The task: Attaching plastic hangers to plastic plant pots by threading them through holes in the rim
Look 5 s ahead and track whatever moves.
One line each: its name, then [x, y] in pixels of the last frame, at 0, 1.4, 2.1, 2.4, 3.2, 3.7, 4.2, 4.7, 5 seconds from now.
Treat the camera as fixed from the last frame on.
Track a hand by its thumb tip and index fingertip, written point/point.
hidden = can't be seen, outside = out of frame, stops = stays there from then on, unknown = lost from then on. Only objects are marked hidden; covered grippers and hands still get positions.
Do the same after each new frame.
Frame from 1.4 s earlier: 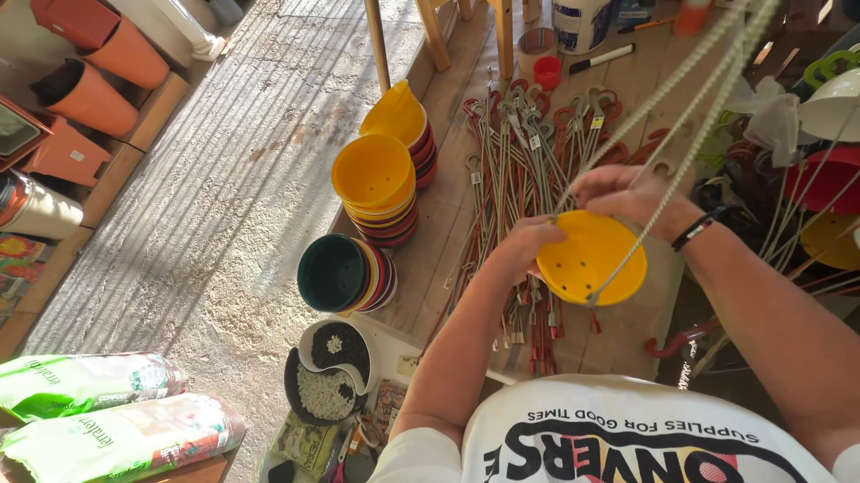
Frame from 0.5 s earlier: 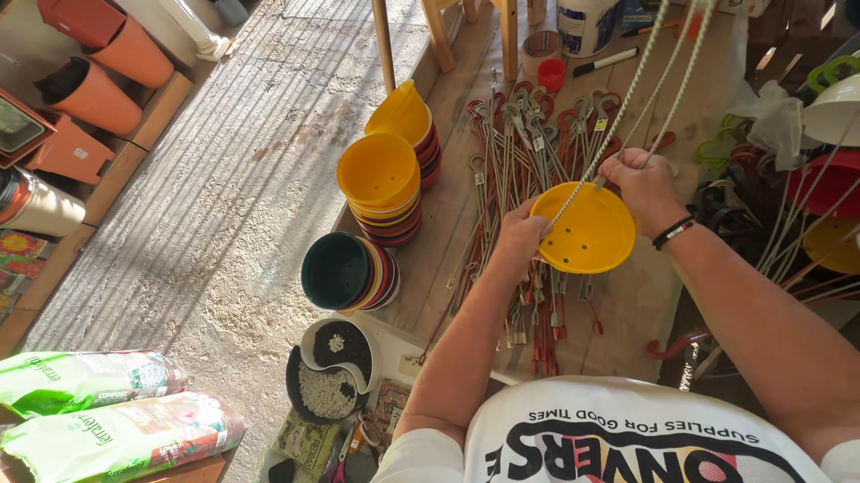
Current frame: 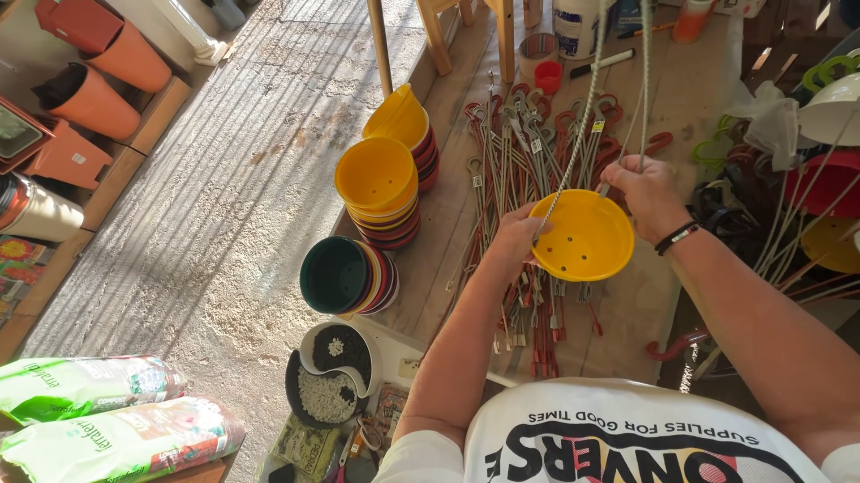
yellow plastic pot: [582, 235] [570, 264] [566, 281] [572, 288] [578, 288] [573, 286] [576, 287] [533, 288] [326, 256]
grey three-strand plastic hanger: [621, 89] [608, 181] [649, 121] [611, 140] [620, 123] [627, 120] [630, 117] [614, 138] [568, 204]
left hand: [549, 225]/[554, 205] [555, 241]/[561, 230] [548, 256]/[559, 246] [549, 262]/[561, 259] [548, 259]/[563, 257] [539, 264]/[561, 255] [547, 264]/[566, 253] [493, 276]/[509, 251] [304, 286]/[279, 250]
right hand: [604, 170]/[598, 177] [580, 216]/[570, 194] [548, 217]/[549, 216] [546, 223]/[547, 230] [554, 216]/[556, 224] [545, 217]/[548, 216] [557, 210]/[560, 215] [577, 227]/[588, 246] [598, 259]/[606, 238]

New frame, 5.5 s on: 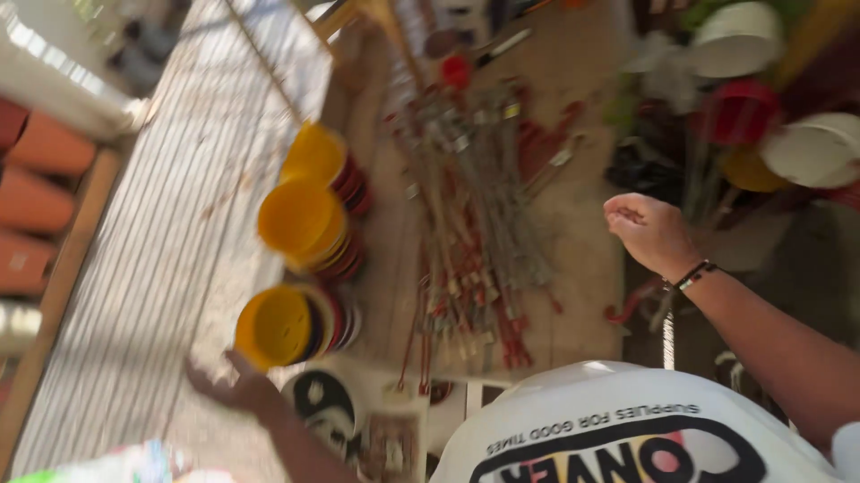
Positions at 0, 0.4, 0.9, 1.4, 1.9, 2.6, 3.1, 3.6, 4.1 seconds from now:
white plastic pot: [736, 40] [736, 40] [736, 40] [675, 20] [617, 0] [548, 145] [491, 202] [502, 201] [508, 236]
grey three-strand plastic hanger: [699, 174] [705, 179] [708, 173] [673, 145] [591, 144] [495, 33] [477, 70] [544, 72] [536, 91]
left hand: [231, 351]/[192, 356] [411, 268]/[413, 250] [536, 272]/[550, 264] [606, 256]/[587, 222] [584, 235]/[588, 228] [382, 227]/[414, 210] [440, 240]/[418, 197] [451, 246]/[430, 194] [458, 243]/[459, 217]
right hand: [613, 217]/[605, 212] [708, 197]/[725, 187] [696, 203]/[702, 204] [669, 198]/[667, 187] [630, 185]/[630, 164] [564, 107]/[571, 116] [490, 165]/[490, 162] [512, 148]/[506, 160] [484, 188]/[477, 173]

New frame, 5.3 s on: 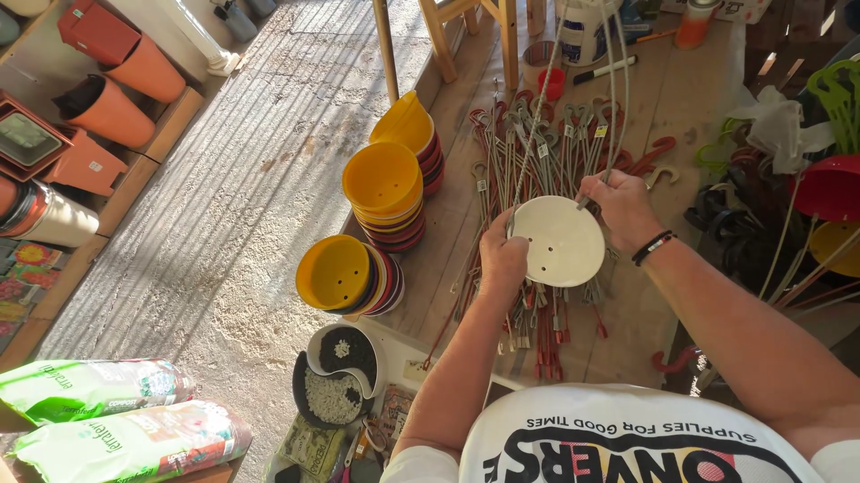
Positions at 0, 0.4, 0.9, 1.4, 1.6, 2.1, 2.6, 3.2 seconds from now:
white plastic pot: [556, 241] [557, 246] [554, 266] [566, 276] [563, 272] [556, 237] [481, 244] [331, 276]
grey three-strand plastic hanger: [585, 87] [580, 93] [588, 147] [634, 109] [644, 101] [616, 85] [582, 185] [574, 229]
left hand: [519, 250]/[519, 207] [518, 254]/[522, 208] [518, 257]/[535, 230] [548, 239]/[554, 243] [547, 230]/[549, 233] [510, 239]/[530, 192] [435, 239]/[438, 209] [283, 274]/[259, 261]
right hand: [586, 180]/[580, 188] [598, 177]/[590, 188] [566, 204]/[563, 199] [541, 229]/[537, 217] [540, 218]/[535, 208] [558, 167]/[559, 176] [565, 247]/[593, 261] [631, 275]/[633, 293]

